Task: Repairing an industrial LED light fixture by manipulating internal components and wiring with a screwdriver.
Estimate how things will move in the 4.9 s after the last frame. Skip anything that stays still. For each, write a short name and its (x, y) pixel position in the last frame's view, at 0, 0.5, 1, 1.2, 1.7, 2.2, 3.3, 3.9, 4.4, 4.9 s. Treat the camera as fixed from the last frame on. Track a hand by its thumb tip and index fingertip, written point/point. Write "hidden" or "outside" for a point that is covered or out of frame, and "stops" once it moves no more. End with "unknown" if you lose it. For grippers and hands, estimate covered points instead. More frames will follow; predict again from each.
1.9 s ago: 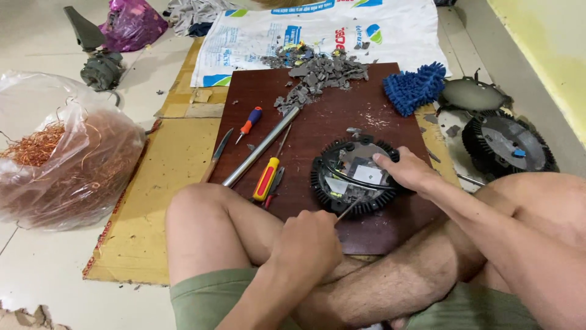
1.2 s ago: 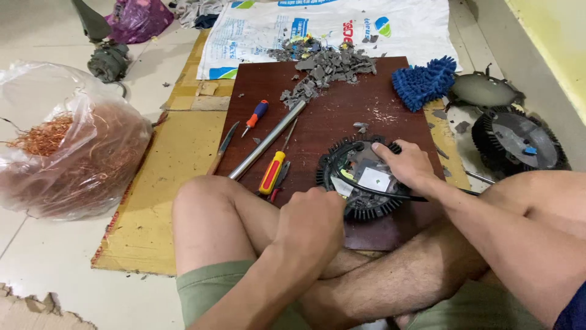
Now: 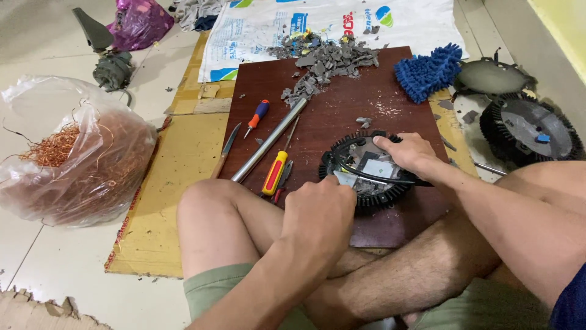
dark blue-handled flat screwdriver: hidden hidden hidden hidden (349, 206) hidden hidden hidden (326, 182) (328, 190)
left hand: (329, 216)/(339, 209) (331, 215)/(341, 208) (359, 180)/(360, 186) (372, 199)/(374, 206) (334, 228)/(338, 223) (339, 206)/(345, 210) (328, 217)/(332, 213) (359, 205)/(362, 208) (327, 182)/(328, 186) (336, 227)/(336, 221)
right hand: (376, 137)/(390, 145) (375, 137)/(389, 149) (380, 137)/(392, 143) (379, 140)/(390, 142) (378, 138)/(391, 143) (372, 138)/(389, 136) (377, 129)/(390, 144) (377, 135)/(390, 143) (370, 137)/(381, 137) (375, 136)/(387, 139)

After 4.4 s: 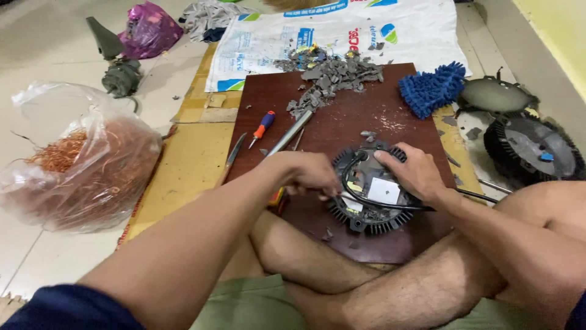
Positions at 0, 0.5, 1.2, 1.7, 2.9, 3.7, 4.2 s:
dark blue-handled flat screwdriver: (331, 196) (333, 204) (335, 215) (328, 230) hidden hidden (330, 225)
left hand: (333, 196)/(333, 200) (342, 242)/(341, 236) (331, 217)/(335, 213) (325, 238)/(332, 231) (357, 198)/(359, 199) (344, 224)/(341, 224) (326, 229)/(332, 227)
right hand: (376, 152)/(386, 152) (381, 151)/(391, 153) (373, 154)/(382, 152) (354, 196)/(384, 148) (374, 192)/(397, 161) stops

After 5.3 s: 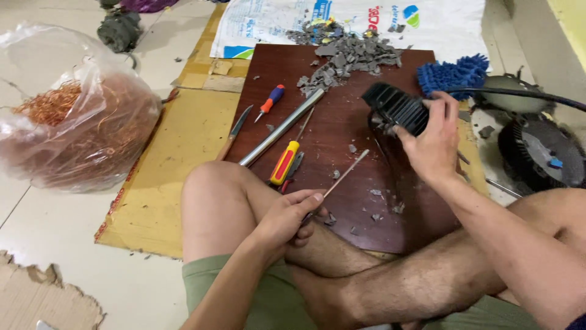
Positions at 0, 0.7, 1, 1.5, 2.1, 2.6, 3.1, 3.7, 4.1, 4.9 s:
black finned LED fixture with cable: (399, 110) (424, 124) (412, 149) (416, 152) (415, 158) stops
dark blue-handled flat screwdriver: (330, 191) (336, 198) (352, 211) (375, 198) (339, 187) (339, 180) stops
yellow and red screwdriver: (290, 150) (290, 150) (290, 150) (290, 150) (290, 150) (297, 149) (310, 155) (326, 160) stops
left hand: (321, 196)/(326, 194) (323, 204)/(327, 200) (336, 219)/(337, 206) (351, 202)/(356, 193) (334, 216)/(329, 195) (284, 167)/(278, 167) (297, 181)/(288, 169) (300, 178)/(294, 171) (303, 190)/(308, 179) (311, 187)/(303, 179)
right hand: (397, 131)/(425, 105) (433, 119)/(468, 118) (442, 139)/(435, 149) (446, 139)/(450, 158) (429, 146)/(450, 155) (443, 141)/(460, 147) (443, 139)/(462, 144) (469, 177)/(480, 177) (503, 178)/(492, 175) (572, 103)/(573, 107)

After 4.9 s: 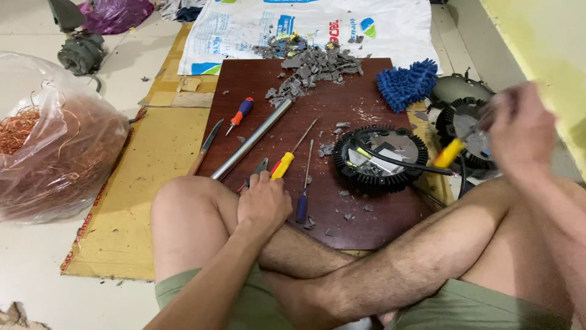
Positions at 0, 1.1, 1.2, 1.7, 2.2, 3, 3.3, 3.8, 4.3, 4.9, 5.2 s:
black finned LED fixture with cable: (380, 159) (379, 160) (379, 162) (376, 166) stops
yellow and red screwdriver: (458, 145) (340, 197) (342, 197) (347, 203) (352, 204) (346, 210) (350, 214) (349, 212) (357, 222) (341, 211) (340, 212)
left hand: (284, 194)/(277, 186) (340, 206)/(340, 197) (339, 202)/(342, 199) (339, 203)/(347, 202) (345, 206)/(351, 206) (339, 212)/(344, 208) (354, 222)/(344, 220) (355, 219)/(341, 219) (353, 214)/(363, 227) (342, 217)/(334, 221) (345, 216)/(341, 216)
right hand: (503, 98)/(504, 101) (389, 144)/(407, 130) (390, 145)/(407, 130) (388, 151)/(402, 134) (389, 152)/(402, 134) (389, 153)/(404, 134) (388, 153)/(403, 131) (388, 153)/(402, 133) (389, 153)/(399, 131) (386, 152)/(403, 135) (387, 151)/(403, 135)

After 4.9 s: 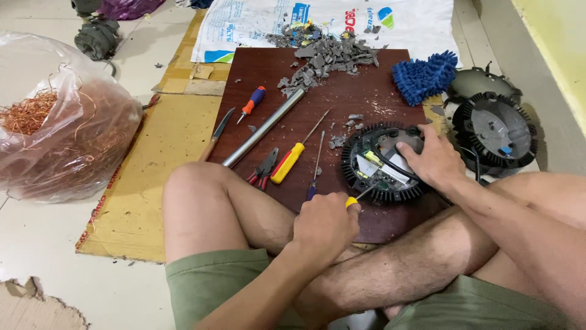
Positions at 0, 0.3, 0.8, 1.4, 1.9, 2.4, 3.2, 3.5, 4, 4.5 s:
yellow and red screwdriver: (351, 203) (350, 204) (354, 202) (353, 204) (356, 201) (357, 210) (359, 211) (355, 199) (370, 215) (361, 208)
left hand: (352, 208)/(343, 213) (355, 208)/(350, 207) (359, 205)/(355, 207) (358, 205)/(354, 209) (356, 207)/(351, 208) (357, 198)/(365, 211) (364, 199)/(366, 212) (350, 215)/(349, 204) (378, 197)/(374, 217) (359, 198)/(371, 209)

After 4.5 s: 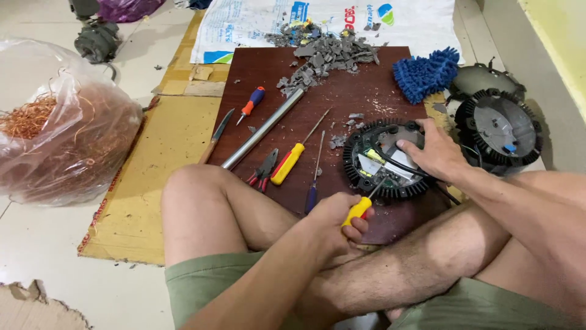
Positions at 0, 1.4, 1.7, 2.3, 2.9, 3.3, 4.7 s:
left hand: (358, 198)/(371, 209) (360, 198)/(366, 213) (357, 211)/(348, 199) (361, 212)/(352, 207) (357, 211)/(344, 198) (356, 204)/(364, 213) (358, 191)/(360, 212)

